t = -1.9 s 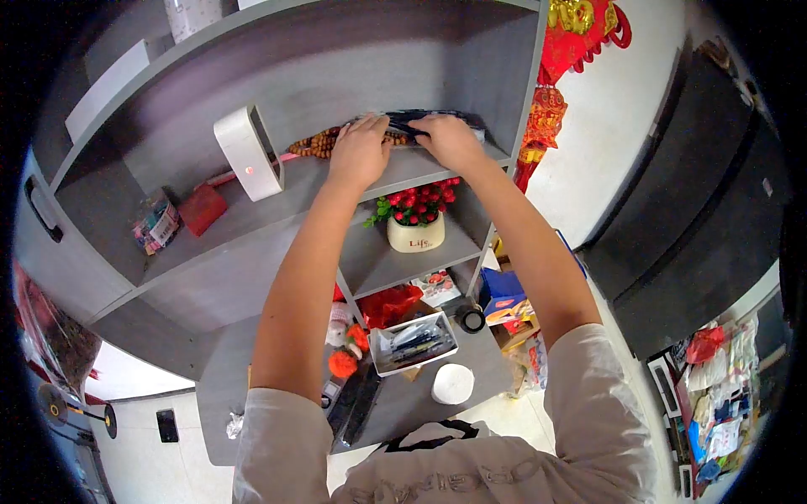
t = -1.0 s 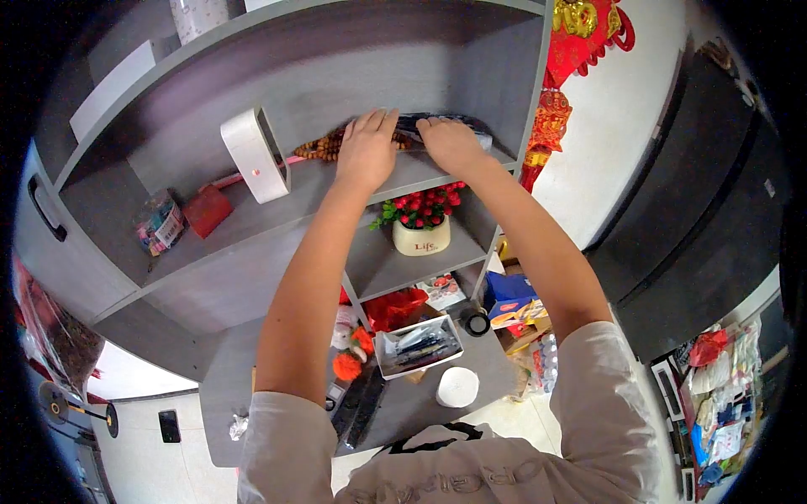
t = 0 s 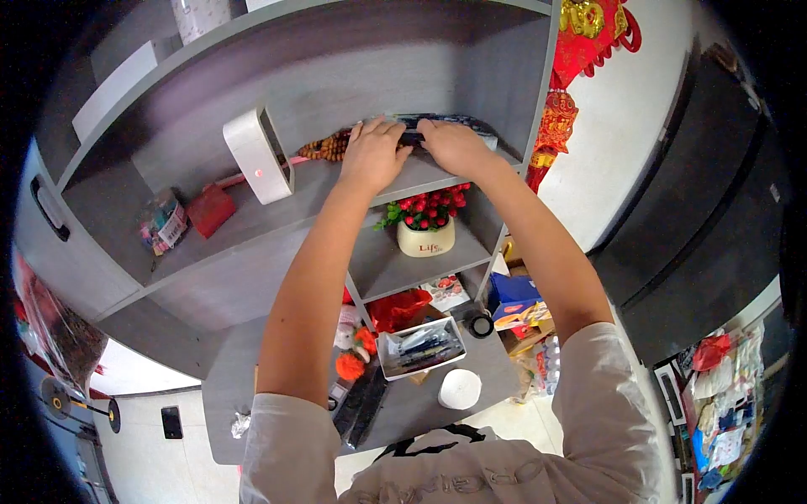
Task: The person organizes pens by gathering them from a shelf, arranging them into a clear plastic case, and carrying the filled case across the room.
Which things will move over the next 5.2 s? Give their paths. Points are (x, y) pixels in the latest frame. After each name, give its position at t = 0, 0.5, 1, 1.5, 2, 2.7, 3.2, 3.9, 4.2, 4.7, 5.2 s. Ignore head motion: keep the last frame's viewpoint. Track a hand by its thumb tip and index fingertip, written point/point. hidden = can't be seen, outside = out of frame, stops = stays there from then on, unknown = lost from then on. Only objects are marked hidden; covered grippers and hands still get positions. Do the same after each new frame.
bunch of black pens: (411, 136) (407, 140) (402, 141) (408, 142) (416, 142) (456, 259) (424, 351) stops
left hand: (405, 147)/(400, 125) (394, 144)/(392, 141) (380, 147)/(377, 148) (388, 147)/(387, 146) (397, 148)/(395, 141) (436, 265)/(440, 239) (423, 359)/(414, 334) (414, 365)/(397, 341) (417, 367)/(401, 345) (426, 370)/(423, 348) (421, 373)/(414, 346)
right hand: (426, 141)/(430, 133) (427, 141)/(421, 132) (424, 139)/(417, 132) (426, 142)/(420, 135) (428, 141)/(422, 132) (465, 262)/(459, 244) (434, 350)/(429, 339) (450, 339)/(461, 313) (442, 346)/(452, 323) (436, 369)/(438, 338) (430, 376)/(435, 344)

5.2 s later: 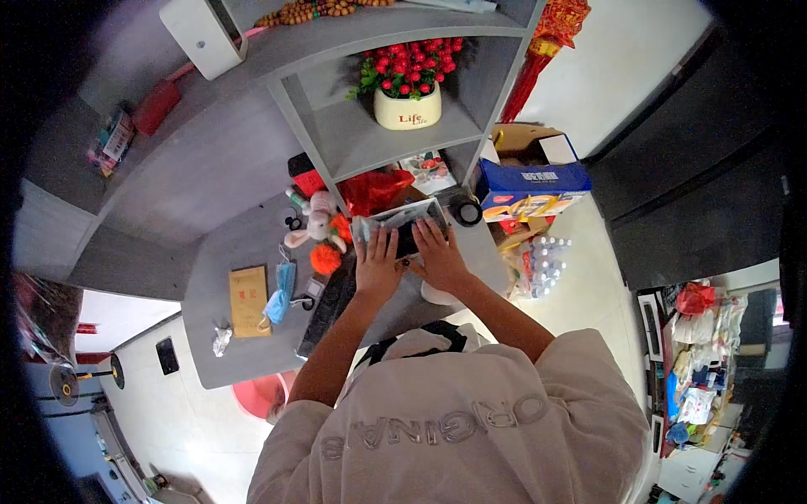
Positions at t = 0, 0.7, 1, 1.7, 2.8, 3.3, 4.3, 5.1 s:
clear plastic wrapper: hidden hidden (421, 216) (461, 194) (428, 189) (428, 183) hidden hidden
left hand: (402, 262)/(393, 231) (404, 265)/(400, 233) (403, 265)/(401, 231) (455, 225)/(450, 191) (451, 223)/(442, 196) (430, 236)/(415, 207) (394, 257)/(375, 229) (408, 258)/(387, 229)
right hand: (412, 265)/(417, 228) (413, 267)/(419, 233) (410, 265)/(418, 231) (465, 225)/(463, 198) (439, 208)/(436, 200) (451, 201)/(448, 192) (398, 245)/(385, 220) (409, 251)/(399, 227)

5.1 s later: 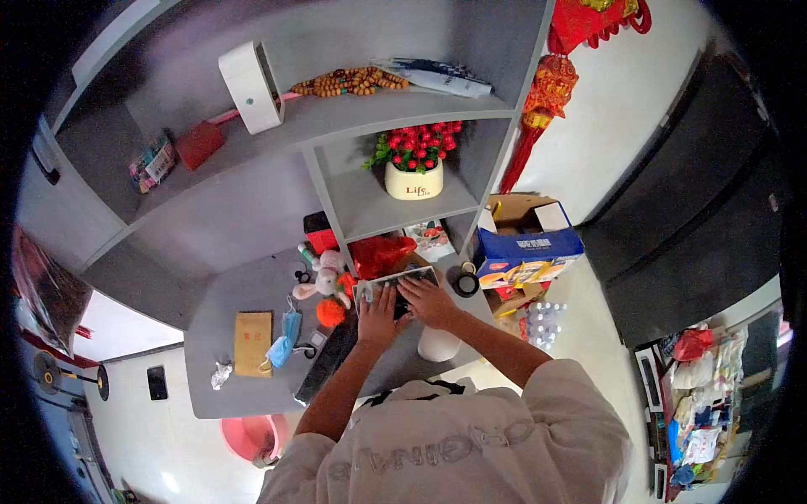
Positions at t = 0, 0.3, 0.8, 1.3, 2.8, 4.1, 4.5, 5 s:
bunch of dark pens: (429, 67) (429, 67) (429, 67) (415, 65) (406, 72) stops
left hand: (408, 315)/(390, 288) (405, 313)/(388, 285) (417, 230)/(403, 186) (401, 69)/(399, 45) (398, 72)/(394, 62) (400, 73)/(397, 61) (399, 73)/(390, 73) (388, 70)/(386, 70)
right hand: (409, 309)/(401, 286) (416, 308)/(411, 284) (419, 234)/(414, 193) (430, 72)/(430, 49) (418, 70)/(415, 59) (415, 68)/(409, 60) (412, 70)/(407, 63) (415, 66)/(413, 62)

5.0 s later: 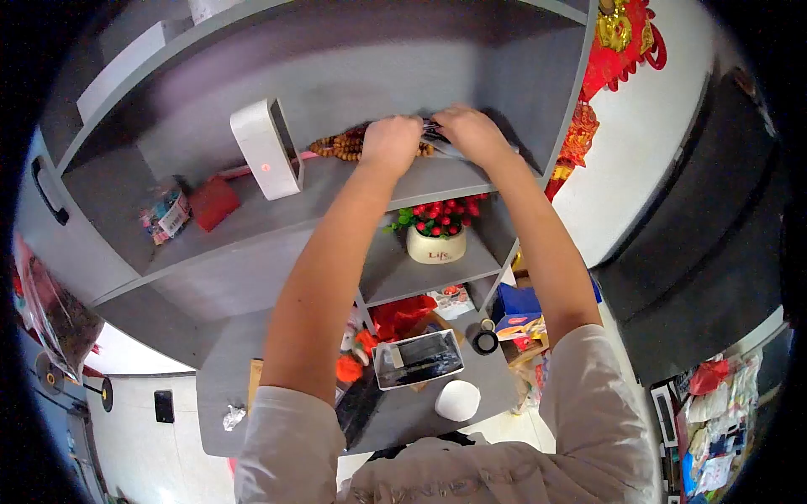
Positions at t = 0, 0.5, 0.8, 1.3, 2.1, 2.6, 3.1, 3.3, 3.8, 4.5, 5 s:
bunch of dark pens: (429, 129) (433, 129) (438, 153) (424, 366) (418, 372) (429, 357) (422, 358) (424, 360) (421, 360) stops
left hand: (412, 132)/(408, 132) (412, 128)/(411, 121) (414, 171)/(411, 165) (421, 389)/(424, 397) (417, 387)/(425, 388) (415, 366)/(413, 362) (403, 371)/(406, 356) (413, 383)/(409, 360) (418, 396)/(409, 369) (418, 401)/(410, 374) (353, 418)/(334, 398)
right hand: (439, 129)/(437, 123) (447, 123)/(440, 111) (455, 169)/(450, 149) (427, 335)/(409, 333) (418, 340)/(396, 343) (442, 359)/(434, 346) (444, 363)/(437, 349) (441, 373)/(435, 351) (436, 390)/(433, 363) (439, 395)/(442, 364) (364, 418)/(350, 395)

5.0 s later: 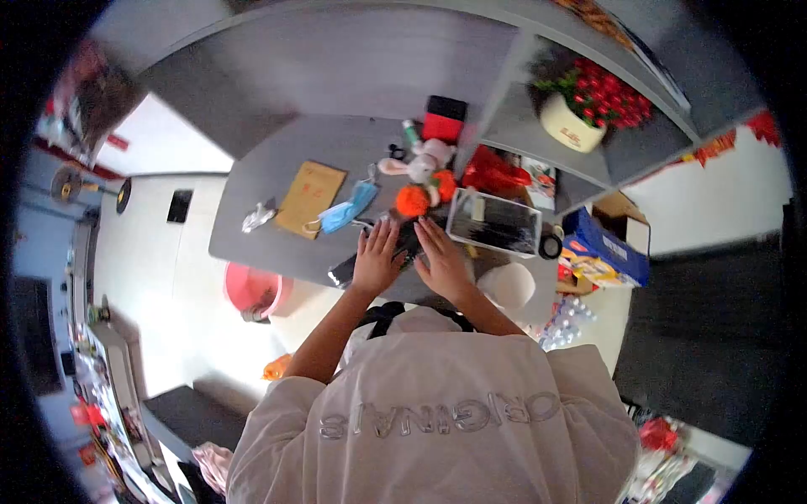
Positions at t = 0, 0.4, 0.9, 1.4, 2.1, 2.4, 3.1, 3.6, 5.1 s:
crumpled white tissue: (257, 218) (257, 218) (266, 220) (378, 199) (500, 217) (510, 220) (536, 234) (541, 268) (548, 271)
small black and beige stationery item: hidden hidden hidden hidden (528, 217) (528, 212) (563, 258) (545, 279) (528, 287)
left hand: (402, 255)/(394, 224) (277, 246)/(260, 228) (260, 227)/(253, 218) (381, 216)/(371, 204) (484, 225)/(489, 216) (504, 233)/(502, 223) (539, 241)/(527, 233) (539, 263)/(549, 242) (542, 267)/(567, 255)
right hand: (419, 259)/(419, 225) (325, 253)/(315, 225) (320, 243)/(312, 216) (423, 214)/(434, 185) (525, 217)/(539, 211) (525, 211)/(530, 206) (564, 262)/(560, 252) (556, 272)/(552, 265) (540, 284)/(535, 274)

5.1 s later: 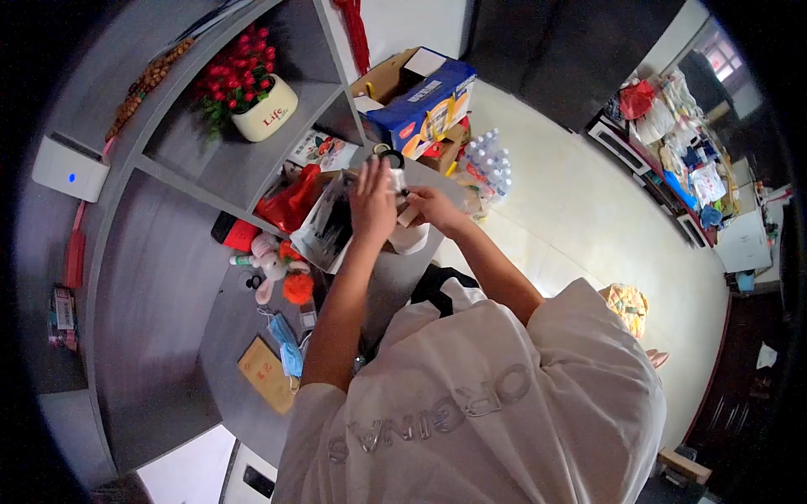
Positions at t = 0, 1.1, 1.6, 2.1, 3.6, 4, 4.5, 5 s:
crumpled white tissue: (396, 183) (309, 236) (332, 226) (332, 213) (296, 271) (294, 278) (291, 291) (291, 291)
small black and beige stationery item: (406, 209) (339, 190) (338, 203) (339, 217) (336, 192) (333, 196) (320, 185) (320, 185)
left hand: (388, 189)/(383, 158) (312, 245)/(296, 217) (337, 236)/(322, 209) (337, 227)/(317, 200) (303, 278)/(296, 263) (333, 296)/(311, 287) (256, 190)/(227, 162) (186, 31)/(165, 16)
right hand: (406, 196)/(397, 197) (341, 182)/(341, 178) (349, 198)/(345, 178) (340, 220)/(330, 205) (354, 199)/(342, 180) (348, 207)/(334, 185) (299, 114)/(285, 83) (206, 25)/(208, 7)

